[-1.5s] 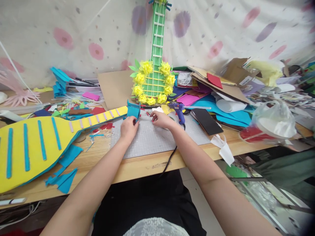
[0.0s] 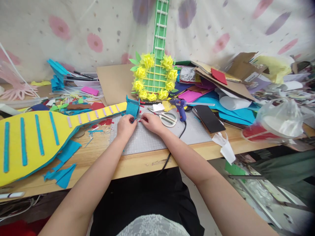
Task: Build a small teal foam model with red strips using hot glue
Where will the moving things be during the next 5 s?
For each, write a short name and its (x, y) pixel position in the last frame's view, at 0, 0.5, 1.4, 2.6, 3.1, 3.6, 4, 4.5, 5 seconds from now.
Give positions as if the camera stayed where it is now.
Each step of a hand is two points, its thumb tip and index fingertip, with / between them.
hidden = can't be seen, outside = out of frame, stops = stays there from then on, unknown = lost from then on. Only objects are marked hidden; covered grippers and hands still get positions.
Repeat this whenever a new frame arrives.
small red strip: (139, 121) (139, 120) (139, 119) (139, 119) (138, 120) (138, 120) (138, 120) (141, 125) (146, 114)
right hand: (142, 120)/(141, 120) (141, 120)/(139, 121) (141, 119)/(138, 120) (140, 120)/(139, 121) (138, 120)/(138, 119) (139, 120)/(138, 119) (140, 120)/(138, 120) (143, 126)/(143, 124) (145, 108)/(148, 104)

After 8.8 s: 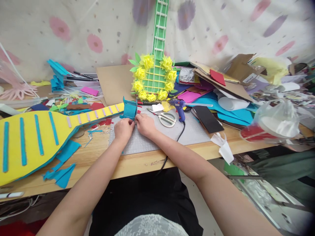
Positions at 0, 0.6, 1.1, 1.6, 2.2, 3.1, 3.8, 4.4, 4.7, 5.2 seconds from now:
small teal foam model: (129, 111) (129, 109) (129, 109) (127, 109) (128, 109) (128, 111) (128, 111) (128, 111) (129, 111) (137, 116)
small red strip: (136, 120) (137, 120) (136, 120) (135, 119) (137, 119) (137, 117) (137, 117) (137, 117) (138, 117) (147, 119)
left hand: (133, 121)/(132, 123) (132, 121)/(132, 122) (132, 121)/(132, 122) (132, 121)/(132, 122) (131, 121)/(132, 122) (112, 111)/(111, 114) (126, 112)/(128, 111) (118, 108)/(119, 109) (115, 106)/(116, 107) (124, 109)/(123, 110)
right hand: (136, 120)/(135, 121) (140, 121)/(140, 121) (137, 121)/(137, 119) (138, 119)/(137, 119) (143, 119)/(140, 118) (147, 112)/(147, 113) (130, 110)/(130, 111) (132, 96)/(132, 95) (128, 100)/(127, 100) (135, 106)/(132, 106)

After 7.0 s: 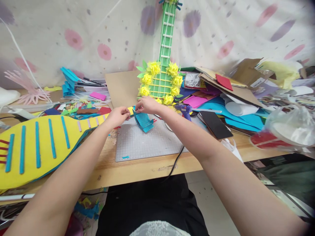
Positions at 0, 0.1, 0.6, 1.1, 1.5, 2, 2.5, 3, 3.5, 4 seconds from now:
small teal foam model: (144, 121) (144, 121) (143, 122) (144, 122) (146, 115) (147, 114) (145, 118) (146, 118) (147, 117) (149, 112)
small red strip: (155, 121) (155, 120) (155, 121) (155, 121) (149, 123) (141, 124) (133, 126) hidden hidden hidden
left hand: (132, 115)/(130, 115) (131, 115)/(130, 115) (133, 117)/(130, 117) (139, 103)/(139, 103) (137, 115)/(137, 115) (148, 124)/(149, 112) (136, 113)/(138, 110) (148, 129)/(144, 128) (147, 130)/(145, 131) (148, 121)/(147, 123)
right hand: (136, 112)/(135, 111) (136, 112)/(135, 112) (138, 111)/(135, 111) (136, 109)/(139, 105) (152, 106)/(153, 108) (155, 117)/(156, 118) (154, 126)/(153, 127) (155, 131)/(153, 131) (153, 130)/(152, 131) (153, 124)/(152, 124)

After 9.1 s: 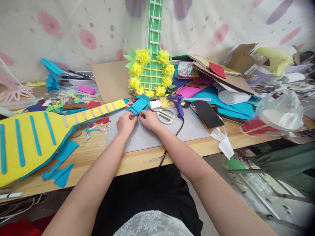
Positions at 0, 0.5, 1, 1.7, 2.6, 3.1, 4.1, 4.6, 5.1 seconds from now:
small teal foam model: (140, 105) (140, 105) (137, 104) (135, 105) (130, 105) stops
right hand: (141, 117)/(139, 118) (140, 117)/(139, 118) (140, 116)/(138, 117) (138, 118)/(137, 119) (136, 118)/(134, 119) (136, 117)/(133, 118) stops

